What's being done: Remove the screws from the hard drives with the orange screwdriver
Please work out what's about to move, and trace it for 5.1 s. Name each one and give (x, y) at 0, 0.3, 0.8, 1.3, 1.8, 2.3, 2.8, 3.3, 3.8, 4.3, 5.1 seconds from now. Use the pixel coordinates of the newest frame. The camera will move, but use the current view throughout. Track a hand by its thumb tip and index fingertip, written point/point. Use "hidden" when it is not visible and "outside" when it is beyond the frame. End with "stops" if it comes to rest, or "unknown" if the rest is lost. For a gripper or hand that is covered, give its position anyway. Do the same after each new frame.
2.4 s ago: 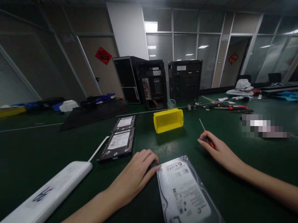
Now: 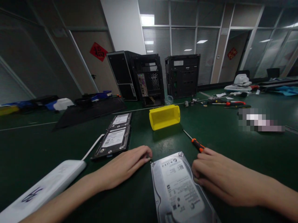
left hand: (148, 158)/(150, 160) (152, 163)/(150, 166) (159, 154)/(156, 156) (155, 150)/(155, 155) (152, 149)/(152, 154) (148, 150)/(148, 156) (149, 149)/(149, 155) (149, 149)/(149, 155) (156, 156)/(153, 159) stops
right hand: (201, 184)/(203, 185) (200, 186)/(202, 188) (196, 164)/(199, 167) (166, 123)/(167, 122) (165, 126)/(165, 124) (154, 166)/(148, 165) (157, 166)/(152, 167) (163, 164)/(154, 167) (167, 156)/(156, 153) (172, 153)/(162, 153) (180, 151)/(176, 158)

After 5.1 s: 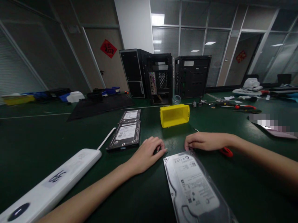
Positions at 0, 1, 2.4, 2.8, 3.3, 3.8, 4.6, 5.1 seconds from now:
silver hard drive with white label: (192, 186) (192, 186) (160, 164) (162, 164) (171, 165) (173, 168) (190, 187) (190, 184)
left hand: (168, 150)/(164, 152) (168, 146)/(166, 150) (156, 135)/(155, 144) (158, 136)/(157, 145) (162, 141)/(162, 143) (165, 143)/(163, 145) (174, 151)/(179, 153) (175, 153)/(178, 156)
right hand: (191, 147)/(187, 154) (187, 147)/(179, 154) (197, 152)/(190, 138) (189, 158)/(183, 155) (188, 126)/(187, 127) (181, 117)/(180, 115) (201, 159)/(196, 155) (200, 156)/(196, 156)

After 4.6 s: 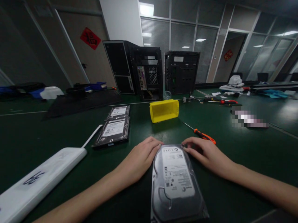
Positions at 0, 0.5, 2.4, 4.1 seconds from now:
left hand: (161, 145)/(167, 147) (162, 147)/(166, 150) (161, 148)/(162, 150) (160, 149)/(162, 151)

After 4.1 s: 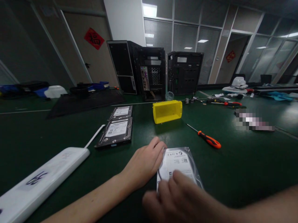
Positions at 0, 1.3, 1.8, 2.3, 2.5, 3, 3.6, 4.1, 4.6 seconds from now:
silver hard drive with white label: (180, 173) (180, 173) (180, 173) (180, 173) (180, 173) (179, 180) (203, 151) (227, 138) (231, 135)
silver hard drive with white label: (116, 131) (116, 131) (116, 131) (116, 131) (116, 131) (116, 131) (119, 129) (119, 129) (142, 137)
left hand: (164, 151)/(166, 153) (163, 151)/(166, 153) (163, 151)/(166, 153) (164, 151)/(166, 153) (164, 152)/(166, 153) (163, 146)/(169, 144) (138, 129)/(125, 113) (135, 134)/(121, 116) (156, 145)/(147, 124)
right hand: (152, 192)/(157, 184) (164, 124)/(164, 123) (166, 123)/(167, 122) (168, 116)/(166, 113) (171, 117)/(170, 113) outside (203, 182)/(187, 166) (229, 157)/(215, 145) (228, 151)/(217, 139)

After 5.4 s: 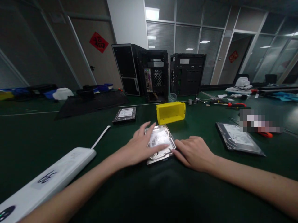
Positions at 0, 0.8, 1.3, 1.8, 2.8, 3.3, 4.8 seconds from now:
silver hard drive with white label: (159, 144) (173, 156) (173, 156) (173, 157) (173, 157) (173, 157) (195, 189)
left hand: (163, 145)/(155, 124) (160, 141)/(160, 134) (155, 136)/(157, 136) (152, 138)/(151, 140) (152, 134)/(150, 138) (158, 141)/(159, 141) (183, 166)/(181, 159)
right hand: (175, 152)/(179, 151) (188, 133)/(189, 139) (181, 146)/(187, 153) (187, 129)/(189, 136) (171, 133)/(179, 133) (163, 127)/(170, 130) (160, 112)/(160, 109)

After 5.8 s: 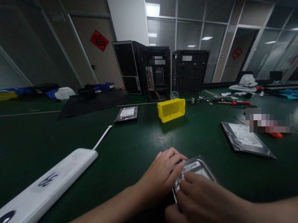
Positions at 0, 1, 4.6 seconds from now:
silver hard drive with white label: (198, 180) (197, 187) (197, 187)
left hand: (183, 163)/(190, 163) (169, 145)/(172, 143) (165, 120)/(164, 121)
right hand: (176, 214)/(180, 211) outside/(180, 214) outside

